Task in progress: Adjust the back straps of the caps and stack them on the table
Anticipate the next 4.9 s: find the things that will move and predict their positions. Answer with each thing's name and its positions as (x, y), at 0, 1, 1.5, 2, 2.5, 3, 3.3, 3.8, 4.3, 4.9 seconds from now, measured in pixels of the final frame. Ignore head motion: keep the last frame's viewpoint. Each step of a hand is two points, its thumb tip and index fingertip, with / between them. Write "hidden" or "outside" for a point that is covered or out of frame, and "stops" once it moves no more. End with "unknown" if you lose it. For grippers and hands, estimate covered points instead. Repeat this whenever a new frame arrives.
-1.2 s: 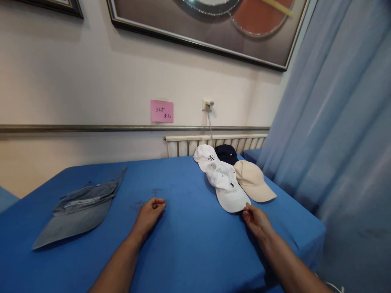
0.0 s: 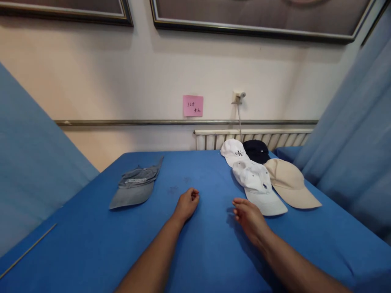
grey cap with white lettering: (137, 184) (195, 173) (201, 185) (200, 181) (203, 192) (203, 188) (203, 188) (204, 188) (204, 188) (207, 184)
left hand: (197, 197)/(198, 194) (180, 189)/(185, 184) (181, 190)/(184, 180) (197, 197)/(202, 192) (195, 192)/(194, 187) (214, 222)/(214, 223) (204, 199)/(203, 200) (196, 193)/(194, 189) (194, 191)/(192, 192) (204, 188)/(201, 186)
right hand: (233, 206)/(235, 201) (223, 188)/(222, 184) (223, 189)/(222, 186) (216, 199)/(211, 196) (217, 193)/(218, 190) (222, 186)/(223, 188) (220, 190)/(221, 191) (224, 195)/(223, 194) (221, 198)/(221, 197) (214, 204)/(214, 196)

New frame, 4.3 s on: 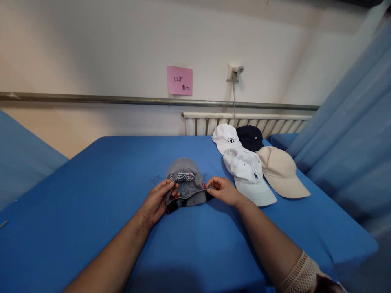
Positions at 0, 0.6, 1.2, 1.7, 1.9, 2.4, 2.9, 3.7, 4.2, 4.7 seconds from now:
left hand: (176, 184)/(174, 184) (187, 182)/(184, 178) (195, 192)/(192, 199) (197, 192)/(193, 198) (197, 192)/(194, 193) (197, 194)/(196, 198) (198, 193)/(197, 197) (197, 189)/(196, 192) (203, 200)/(203, 191) (199, 196)/(199, 191)
right hand: (206, 191)/(207, 190) (198, 198)/(198, 189) (198, 196)/(199, 188) (199, 198)/(199, 189) (200, 196)/(200, 189) (198, 199)/(198, 190) (198, 201)/(197, 193) (201, 192)/(205, 194) (200, 193)/(202, 195) (209, 183)/(209, 189)

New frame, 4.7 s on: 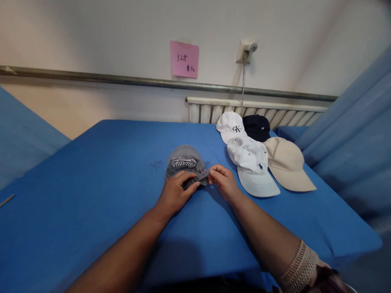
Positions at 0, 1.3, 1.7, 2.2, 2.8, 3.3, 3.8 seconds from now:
left hand: (199, 183)/(200, 178) (201, 184)/(202, 178) (193, 176)/(190, 176) stops
right hand: (210, 170)/(209, 176) (205, 175)/(208, 174) (197, 185)/(195, 175) (195, 190)/(197, 183) (195, 191)/(199, 184) (196, 189)/(201, 183) (195, 190)/(196, 182)

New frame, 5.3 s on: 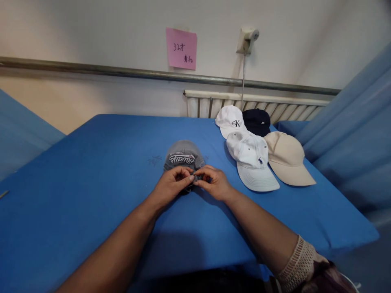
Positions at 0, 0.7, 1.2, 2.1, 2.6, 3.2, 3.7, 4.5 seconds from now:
left hand: (196, 177)/(189, 181) (193, 178)/(187, 182) (197, 176)/(190, 180) (195, 177)/(194, 174) stops

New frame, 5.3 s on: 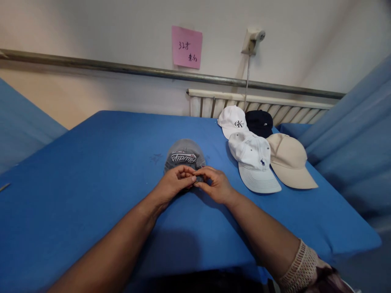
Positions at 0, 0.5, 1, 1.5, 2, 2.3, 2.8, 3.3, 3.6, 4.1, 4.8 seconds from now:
grey cap with white lettering: (185, 160) (185, 160) (185, 161) (185, 160) (185, 160) (184, 161) (184, 160) (185, 163) (186, 166) (186, 165) (188, 171)
left hand: (199, 178)/(195, 174) (199, 180)/(196, 178) (199, 179)/(197, 176) (199, 179)/(197, 177) (199, 185)/(200, 179) (198, 187)/(200, 179) (198, 184)/(201, 179) (195, 191)/(202, 182) (187, 178)/(185, 179) (186, 189)/(186, 191) (187, 182)/(189, 180)
right hand: (195, 184)/(192, 177) (199, 178)/(198, 174) (202, 174)/(203, 171) (205, 174)/(204, 171) (205, 174)/(204, 171) (206, 175)/(204, 171) (207, 175)/(204, 172) (210, 173)/(206, 172) (207, 176)/(203, 175) (200, 181)/(199, 183) (197, 190)/(195, 192)

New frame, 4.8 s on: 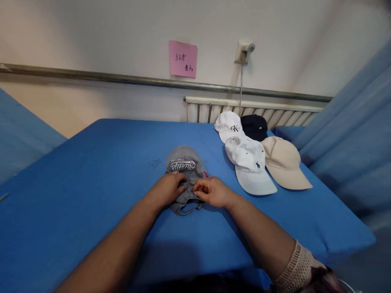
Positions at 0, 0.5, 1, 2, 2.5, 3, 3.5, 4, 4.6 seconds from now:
grey cap with white lettering: (186, 176) (189, 178) (189, 177) (191, 181) (189, 185) (194, 191) (188, 198) (188, 199) (191, 192)
left hand: (185, 186)/(187, 185) (185, 167)/(181, 165) (188, 171)/(183, 172) (192, 178)/(193, 167) (195, 156)/(194, 150) (189, 154)/(186, 155) (193, 166)/(190, 164) (190, 169)/(190, 166) (190, 165)/(192, 163)
right hand: (195, 195)/(194, 196) (203, 177)/(201, 178) (195, 188)/(202, 186) (205, 176)/(201, 176) (214, 167)/(214, 157) (214, 162)/(213, 165) (211, 166)/(208, 167) unknown

